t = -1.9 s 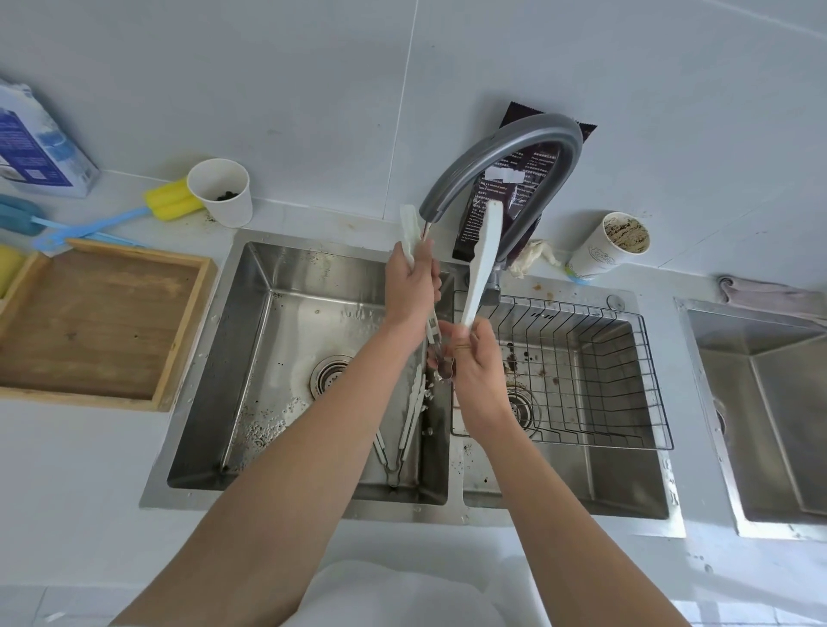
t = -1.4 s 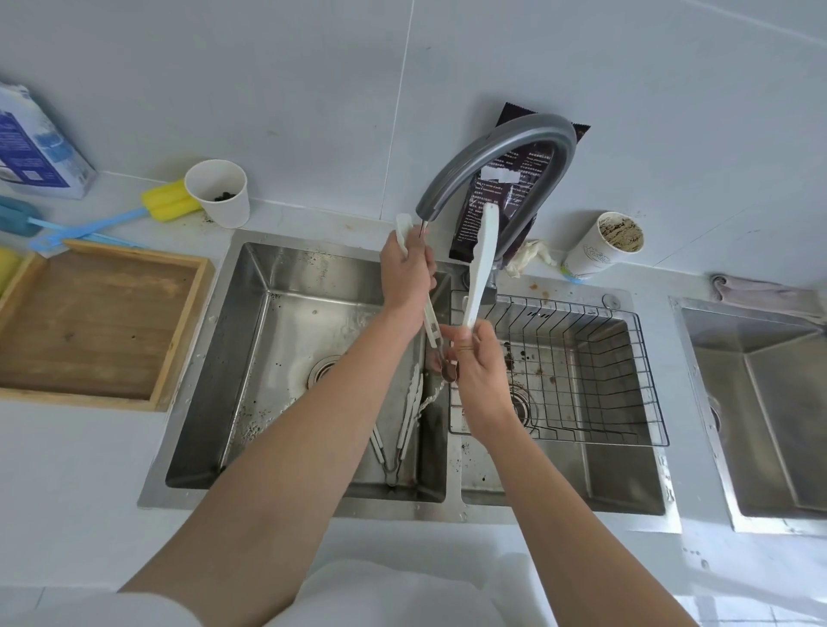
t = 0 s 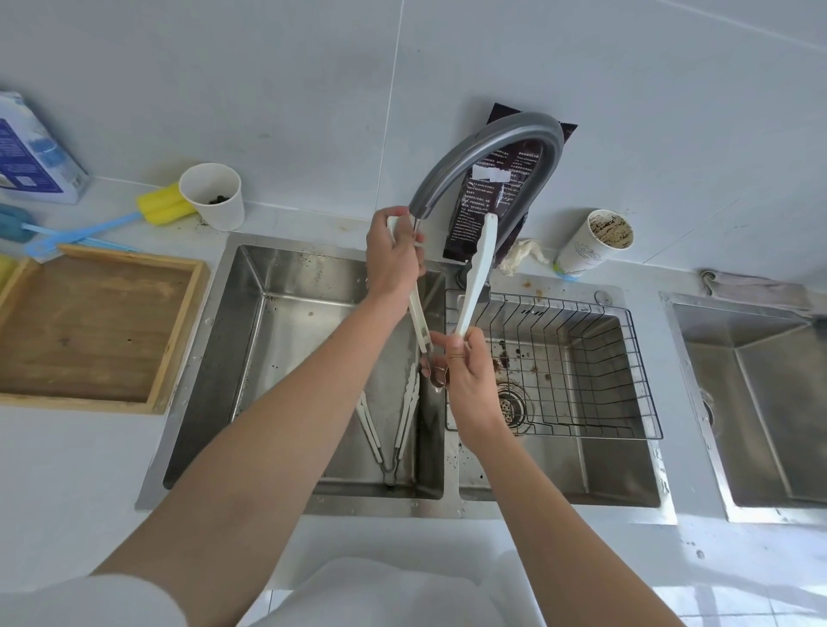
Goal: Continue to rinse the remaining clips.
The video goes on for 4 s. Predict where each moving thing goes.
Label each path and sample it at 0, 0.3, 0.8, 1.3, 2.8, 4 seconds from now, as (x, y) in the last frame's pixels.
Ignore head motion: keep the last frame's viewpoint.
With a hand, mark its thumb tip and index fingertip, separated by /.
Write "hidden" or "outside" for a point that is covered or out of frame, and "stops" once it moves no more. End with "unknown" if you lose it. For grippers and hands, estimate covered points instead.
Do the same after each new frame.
left hand: (404, 222)/(411, 218) (400, 238)/(404, 238) (439, 255)/(430, 265) (418, 215)/(435, 249) (396, 242)/(407, 246) (413, 243)/(427, 250)
right hand: (452, 331)/(443, 344) (453, 327)/(441, 340) (468, 333)/(448, 342) (453, 340)/(439, 340) (438, 339)/(426, 356) (440, 329)/(425, 334)

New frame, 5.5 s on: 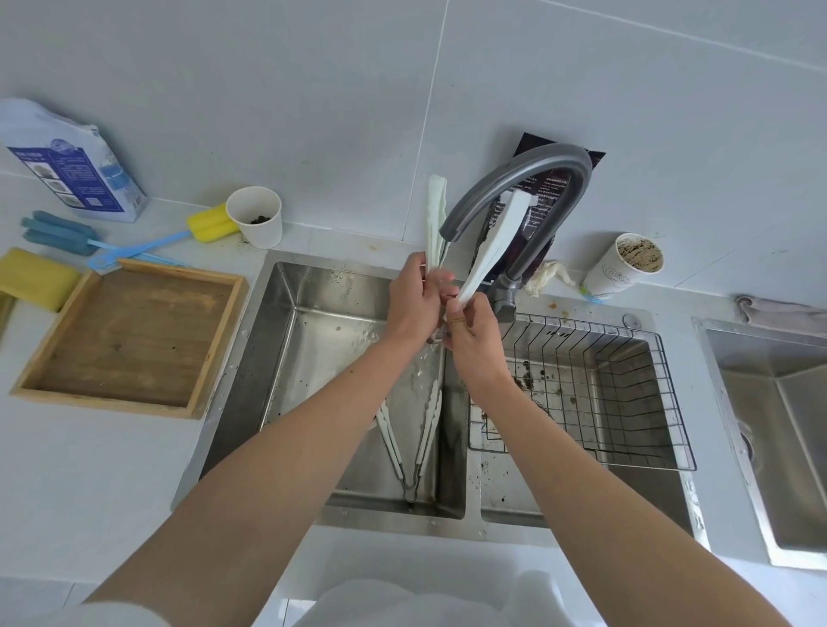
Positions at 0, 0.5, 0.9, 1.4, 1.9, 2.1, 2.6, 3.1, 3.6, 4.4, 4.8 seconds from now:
white tongs: (460, 265) (471, 294) (460, 312) (458, 319) (442, 343) (430, 354) (414, 382) (409, 403) (407, 420) stops
left hand: (433, 272)/(438, 269) (448, 275)/(450, 274) (438, 257)/(443, 265) (436, 247)/(443, 253) (421, 324)/(407, 295) (408, 343)/(398, 319) (395, 374)/(386, 364) (392, 380)/(381, 351) (393, 393)/(380, 368) (395, 426)/(373, 376) (399, 439)/(359, 423)
right hand: (451, 296)/(448, 313) (462, 341)/(461, 351) (458, 351)/(456, 363) (454, 362)/(453, 371) (453, 370)/(447, 368) (436, 382)/(435, 383) (429, 388)/(432, 387) (421, 389)/(438, 373) (417, 395)/(435, 361) (420, 431)/(436, 381) (417, 446)/(436, 424)

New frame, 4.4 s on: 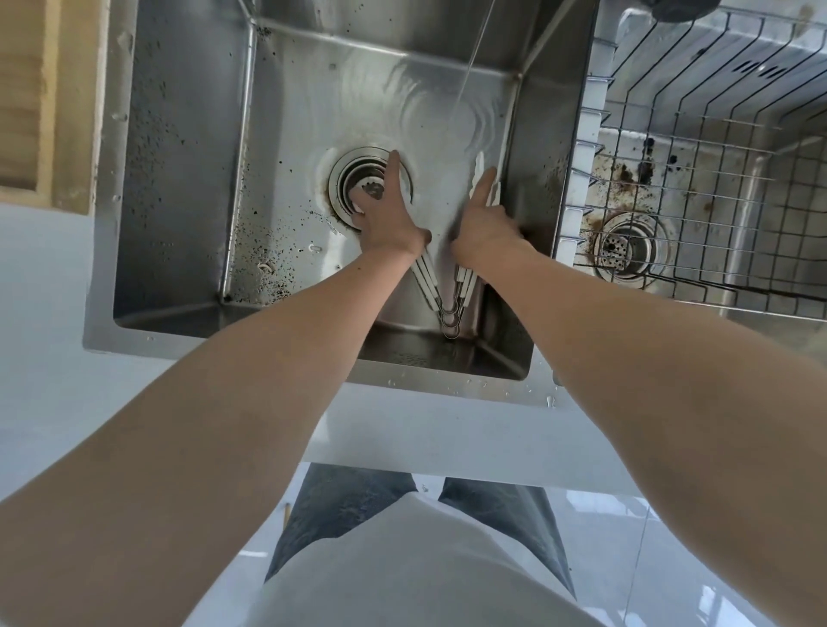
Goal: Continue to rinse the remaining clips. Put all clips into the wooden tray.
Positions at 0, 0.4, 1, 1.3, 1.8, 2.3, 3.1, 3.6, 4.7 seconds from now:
white tongs: (445, 239) (438, 235) (443, 214) (469, 145) outside outside outside outside outside
stack of white tongs: (446, 259) (440, 256) (445, 243) (483, 185) hidden hidden hidden hidden hidden
left hand: (426, 237)/(392, 156) (432, 256)/(374, 231) (430, 237)/(417, 224) (453, 180)/(444, 163) outside outside outside outside outside
right hand: (464, 246)/(497, 168) (458, 267)/(488, 237) (454, 252)/(498, 218) (490, 194)/(532, 168) (617, 45)/outside outside outside outside outside

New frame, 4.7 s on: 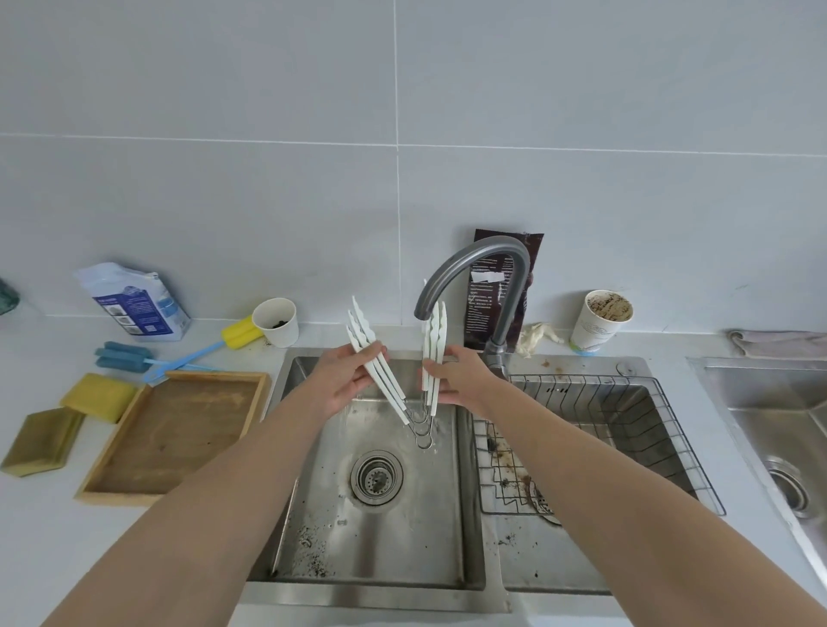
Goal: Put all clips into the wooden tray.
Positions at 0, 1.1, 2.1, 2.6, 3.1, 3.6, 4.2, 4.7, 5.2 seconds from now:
white tongs: (406, 357) (403, 355) (423, 353) (466, 367) (454, 382) (433, 386) (392, 394) (395, 402) (397, 418)
stack of white tongs: (406, 374) (404, 373) (424, 371) (466, 384) (454, 401) (433, 406) (393, 412) (396, 419) (399, 436)
gray faucet handle: (495, 369) (495, 369) (495, 369) (495, 369) (495, 369) (495, 369) (495, 369) (490, 362) (490, 351)
left hand: (377, 349)/(380, 350) (379, 348)/(379, 348) (411, 369)/(411, 365) (450, 377)/(452, 374) (440, 403)/(441, 393) (422, 415)/(420, 405) (392, 421)/(385, 414) (395, 426)/(389, 421) (398, 441)/(393, 435)
right hand: (421, 365)/(426, 357) (421, 358)/(418, 351) (439, 362)/(437, 357) (480, 372)/(481, 367) (468, 395)/(469, 389) (453, 400)/(450, 391) (487, 382)/(486, 380) (495, 371)/(495, 376) (490, 353)/(496, 360)

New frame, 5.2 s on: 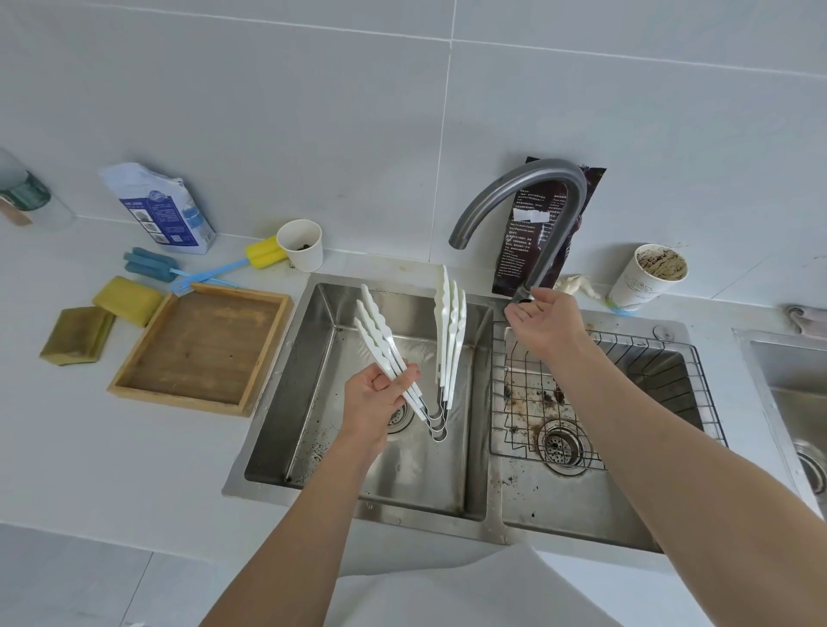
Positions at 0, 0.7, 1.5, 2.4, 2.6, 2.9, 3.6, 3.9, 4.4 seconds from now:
white tongs: (417, 352) (433, 356) (433, 366) (432, 378) (431, 351) (431, 377) (434, 353) (429, 384) (418, 366)
stack of white tongs: (417, 370) (433, 375) (433, 381) (432, 393) (432, 371) (431, 393) (434, 372) (430, 401) (420, 386)
gray faucet handle: (522, 296) (523, 318) stops
left hand: (416, 375)/(411, 368) (421, 381)/(420, 370) (420, 374)/(422, 375) (422, 381)/(421, 383) (419, 370)/(420, 367) (422, 384)/(423, 388) (421, 375)/(420, 372) (419, 394)/(419, 396) (410, 390)/(404, 376)
right hand: (523, 298)/(526, 307) (455, 371)/(452, 358) (450, 373)/(449, 372) (447, 385)/(447, 382) (449, 371)/(451, 365) (447, 389)/(447, 387) (451, 373)/(452, 368) (445, 398)/(445, 394) (436, 381)/(436, 370)

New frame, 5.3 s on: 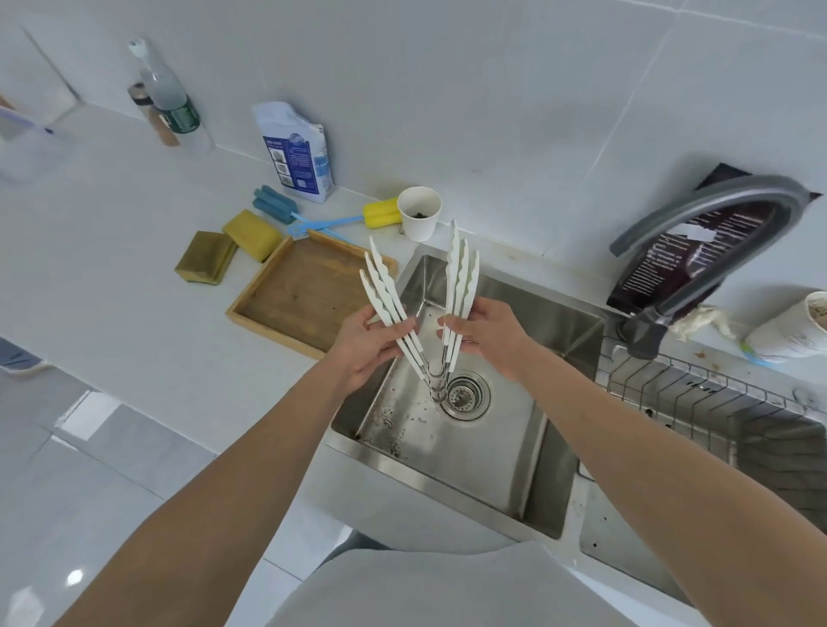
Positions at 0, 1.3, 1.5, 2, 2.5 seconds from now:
white tongs: (426, 308) (321, 291) (323, 290) (316, 289) (317, 287)
stack of white tongs: (426, 327) (322, 305) stops
left hand: (413, 328)/(406, 312) (308, 299)/(305, 297) (310, 297)/(306, 299) (304, 293)/(287, 305) (295, 261)/(267, 236)
right hand: (444, 324)/(445, 310) (333, 298)/(346, 284) (334, 296)/(350, 284) (334, 292)/(351, 282) (328, 253)/(341, 227)

